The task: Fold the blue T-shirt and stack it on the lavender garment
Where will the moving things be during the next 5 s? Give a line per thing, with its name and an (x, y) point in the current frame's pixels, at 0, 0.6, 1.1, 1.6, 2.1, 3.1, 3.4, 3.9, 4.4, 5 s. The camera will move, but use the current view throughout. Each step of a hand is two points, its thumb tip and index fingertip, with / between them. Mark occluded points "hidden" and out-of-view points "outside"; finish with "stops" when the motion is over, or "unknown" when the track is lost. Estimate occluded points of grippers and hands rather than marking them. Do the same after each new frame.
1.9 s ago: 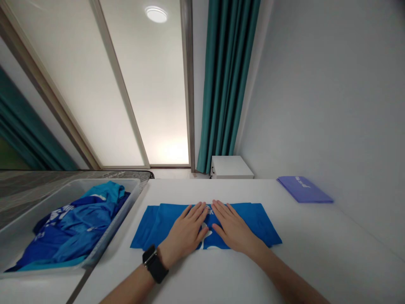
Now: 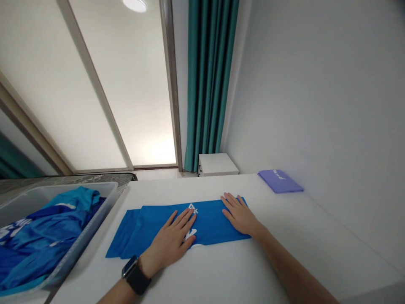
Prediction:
left hand: (194, 237)/(199, 215) (239, 234)/(236, 211) (247, 228)/(238, 207) (249, 230)/(238, 207) (241, 224)/(234, 206) (207, 226)/(206, 207) (204, 225)/(201, 207) (198, 226)/(194, 206) (184, 221)/(187, 204) (183, 225)/(181, 205)
right hand: (224, 210)/(221, 198) (239, 202)/(235, 195) (237, 214)/(237, 197) (238, 213)/(237, 197) (240, 201)/(237, 190) (204, 217)/(201, 203) (204, 219)/(202, 203) (204, 219)/(202, 203) (191, 220)/(190, 203) (184, 225)/(189, 206)

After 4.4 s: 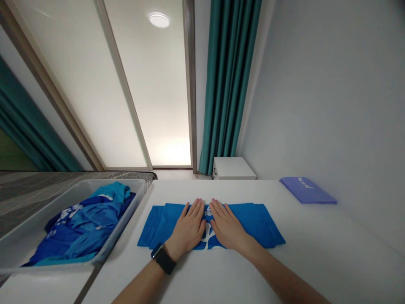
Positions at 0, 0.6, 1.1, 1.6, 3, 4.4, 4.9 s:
left hand: (203, 221)/(206, 205) (202, 224)/(200, 206) (179, 220)/(178, 204) (157, 204)/(159, 195) (162, 213)/(165, 206) (196, 241)/(200, 218) (195, 239)/(196, 219)
right hand: (210, 221)/(208, 204) (203, 225)/(207, 207) stops

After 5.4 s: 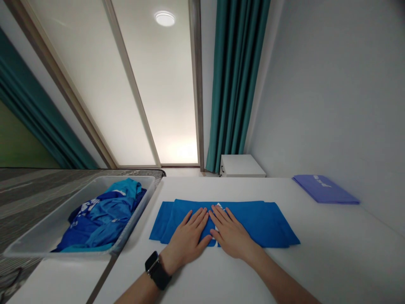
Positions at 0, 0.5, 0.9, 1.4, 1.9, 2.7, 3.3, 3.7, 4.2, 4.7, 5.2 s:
blue T-shirt with white PEAK logo: (217, 223) (217, 223) (217, 223) (217, 223) (221, 221) (221, 223) (220, 223) (222, 223) (225, 223) stops
left hand: (211, 237)/(212, 214) (200, 230)/(198, 210) (187, 230)/(181, 211) (211, 232)/(216, 211) (217, 234)/(229, 216) (219, 237)/(229, 218) (216, 247)/(229, 224) (230, 247)/(233, 225) (225, 260)/(239, 237) (234, 263)/(242, 235) (251, 260)/(246, 230)
right hand: (210, 230)/(208, 212) (211, 229)/(210, 210) (214, 223)/(218, 206) (228, 216)/(233, 201) (247, 218)/(254, 204) (246, 209)/(247, 195) (238, 207)/(244, 195) (233, 201)/(233, 188) (234, 199)/(241, 189) (224, 198)/(229, 187) (219, 198)/(221, 186)

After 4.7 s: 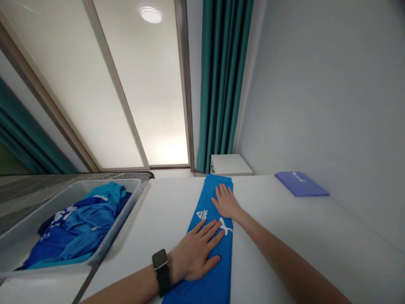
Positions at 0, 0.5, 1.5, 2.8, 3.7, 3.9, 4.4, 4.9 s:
left hand: (221, 260)/(228, 233) (236, 255)/(232, 228) (194, 181)/(197, 180) (199, 180)/(200, 182) (197, 180)/(199, 182) (197, 180)/(198, 182) (192, 177)/(194, 177) (197, 184)/(199, 181)
right hand: (212, 198)/(217, 187) (208, 198)/(210, 186) (212, 198)/(212, 189) (204, 184)/(202, 180) (214, 178)/(213, 179) (213, 179)/(210, 179) (210, 182)/(206, 182) (209, 183)/(207, 181)

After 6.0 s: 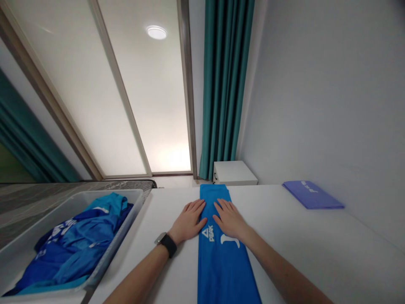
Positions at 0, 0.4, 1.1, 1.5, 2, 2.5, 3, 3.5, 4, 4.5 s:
left hand: (207, 219)/(208, 203) (209, 249)/(214, 222) (209, 239)/(213, 217) (209, 258)/(216, 230) (206, 267)/(214, 239) (210, 280)/(217, 255) outside outside outside outside
right hand: (213, 214)/(214, 203) (212, 238)/(213, 219) (212, 231)/(212, 213) (215, 245)/(216, 222) (221, 263)/(219, 233) (223, 276)/(214, 250) outside outside outside outside

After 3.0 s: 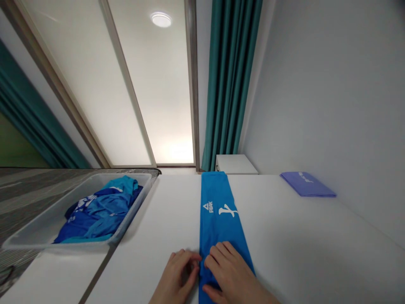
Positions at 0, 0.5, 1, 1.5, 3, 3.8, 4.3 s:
left hand: (199, 266)/(202, 264) (202, 277)/(205, 263) (201, 276)/(205, 275) (198, 275)/(204, 278) (207, 272)/(206, 279) (206, 275)/(207, 277) (198, 268)/(207, 258)
right hand: (202, 288)/(206, 270) (209, 273)/(208, 274) (210, 276)/(208, 274) (208, 278)/(207, 276) (213, 272)/(209, 276) (209, 272)/(209, 273) (210, 273)/(209, 278)

